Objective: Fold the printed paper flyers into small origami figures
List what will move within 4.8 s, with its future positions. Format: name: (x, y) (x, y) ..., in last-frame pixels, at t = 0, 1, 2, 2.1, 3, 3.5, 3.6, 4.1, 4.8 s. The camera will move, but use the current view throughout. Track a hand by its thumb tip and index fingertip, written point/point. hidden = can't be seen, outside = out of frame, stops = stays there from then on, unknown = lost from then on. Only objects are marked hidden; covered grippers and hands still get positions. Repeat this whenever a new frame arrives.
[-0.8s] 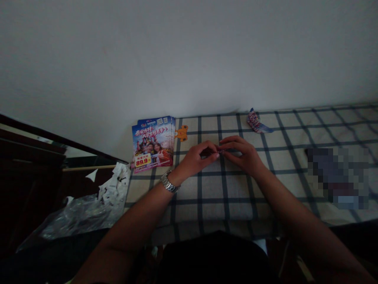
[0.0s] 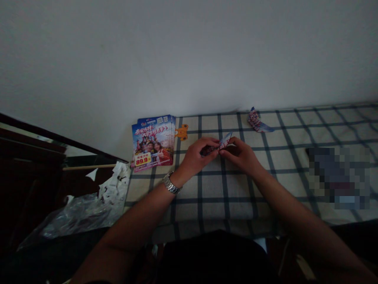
left hand: (219, 152)/(219, 147) (220, 152)/(220, 148) (217, 153)/(218, 152) (216, 154)/(218, 152) (214, 151)/(216, 151) (213, 151)/(214, 151) (212, 150)/(213, 150) (213, 151)/(215, 151) (210, 152)/(212, 151)
right hand: (221, 154)/(224, 148) (221, 153)/(226, 148) (221, 151)/(225, 150) (220, 152)/(227, 151) (222, 154)/(218, 151) (223, 156)/(217, 155) stops

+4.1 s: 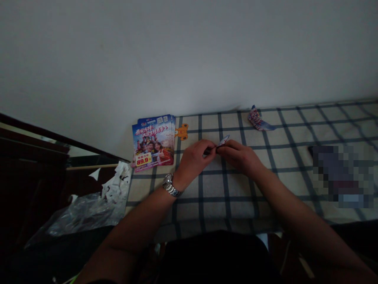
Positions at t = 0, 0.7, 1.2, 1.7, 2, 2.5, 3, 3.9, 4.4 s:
left hand: (214, 150)/(216, 150) (210, 151)/(212, 151) (213, 151)/(213, 152) (215, 156)/(213, 158) (213, 156)/(211, 159) (211, 157)/(209, 159) (212, 158)/(210, 160) (215, 153)/(215, 152) (213, 152)/(214, 154)
right hand: (222, 156)/(216, 153) (223, 158)/(216, 156) (221, 158)/(215, 154) (222, 159)/(217, 157) (223, 160)/(217, 159) stops

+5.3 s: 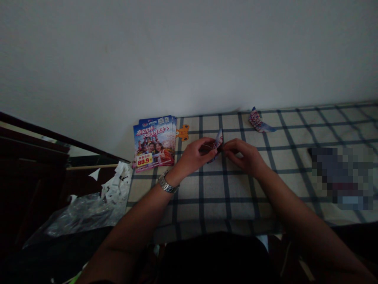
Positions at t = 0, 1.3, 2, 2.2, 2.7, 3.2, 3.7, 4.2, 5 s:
folded printed paper boat: (217, 145) (222, 145) (218, 148) (220, 149) (220, 151) (219, 153) (219, 155) stops
left hand: (217, 152)/(216, 143) (214, 145)/(215, 137) (218, 149)/(217, 138) (220, 151)/(220, 140) (216, 153)/(215, 149) (211, 154)/(209, 156) stops
right hand: (227, 154)/(223, 152) (226, 155)/(226, 140) (225, 153)/(222, 140) (226, 151)/(226, 142) (223, 153)/(225, 157) (224, 154)/(227, 158) stops

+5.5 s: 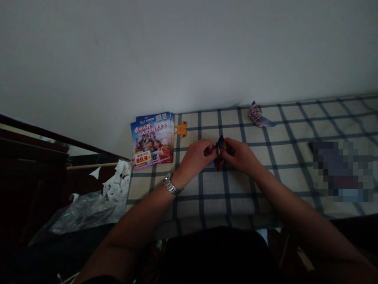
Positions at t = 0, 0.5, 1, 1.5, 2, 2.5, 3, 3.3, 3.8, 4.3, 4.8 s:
folded printed paper boat: (219, 152) (219, 155) (218, 155) (218, 155) (216, 148) (221, 148) (221, 150) (219, 147) (215, 143) stops
left hand: (213, 152)/(209, 155) (213, 154)/(208, 156) (212, 153)/(208, 156) (213, 151)/(208, 155) (211, 146)/(206, 153) (217, 146)/(209, 153) (215, 144)/(217, 134) (213, 141)/(211, 134) (206, 136)/(202, 134) (204, 136)/(204, 134) (207, 137)/(206, 136)
right hand: (221, 151)/(220, 151) (222, 153)/(223, 153) (223, 153)/(224, 153) (222, 152)/(222, 151) (222, 149)/(226, 146) (226, 145)/(227, 148) (224, 149)/(225, 152) (224, 143)/(226, 147) (228, 141)/(230, 139) (231, 138)/(233, 139) (231, 138)/(233, 138)

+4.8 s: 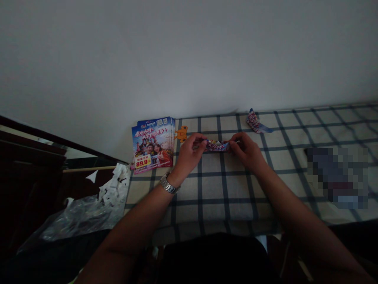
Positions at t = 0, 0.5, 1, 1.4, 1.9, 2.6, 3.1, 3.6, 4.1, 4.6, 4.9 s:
folded printed paper boat: (255, 123) (255, 123) (255, 123) (254, 123) (250, 125) (231, 129) (222, 138) (219, 141) stops
left hand: (207, 142)/(206, 140) (208, 142)/(207, 142) (210, 146)/(209, 144) (211, 148)/(211, 145) (211, 150)/(212, 145) (210, 149)/(210, 144) (209, 148)/(209, 144) (209, 147)/(208, 144) (209, 147)/(208, 144) (209, 147)/(210, 133) (209, 145)/(209, 135)
right hand: (230, 143)/(232, 143) (241, 134)/(242, 133) (260, 128)/(262, 123) (259, 130)/(262, 125) (256, 131)/(258, 127) (240, 138)/(242, 132) (234, 143)/(235, 137) (232, 146)/(233, 142) (231, 147)/(232, 144) (231, 148)/(231, 146) (230, 149)/(230, 147)

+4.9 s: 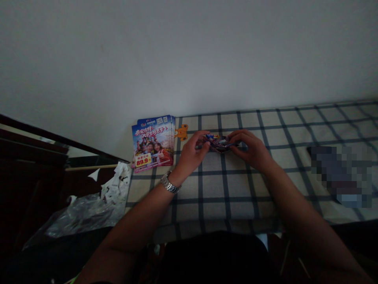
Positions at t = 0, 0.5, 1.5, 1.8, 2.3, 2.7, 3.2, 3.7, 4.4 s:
left hand: (210, 143)/(209, 134) (209, 141)/(207, 139) (209, 141)/(207, 140) (208, 141)/(207, 141) stops
right hand: (231, 148)/(231, 145) (230, 149)/(229, 146) (231, 147)/(225, 140) stops

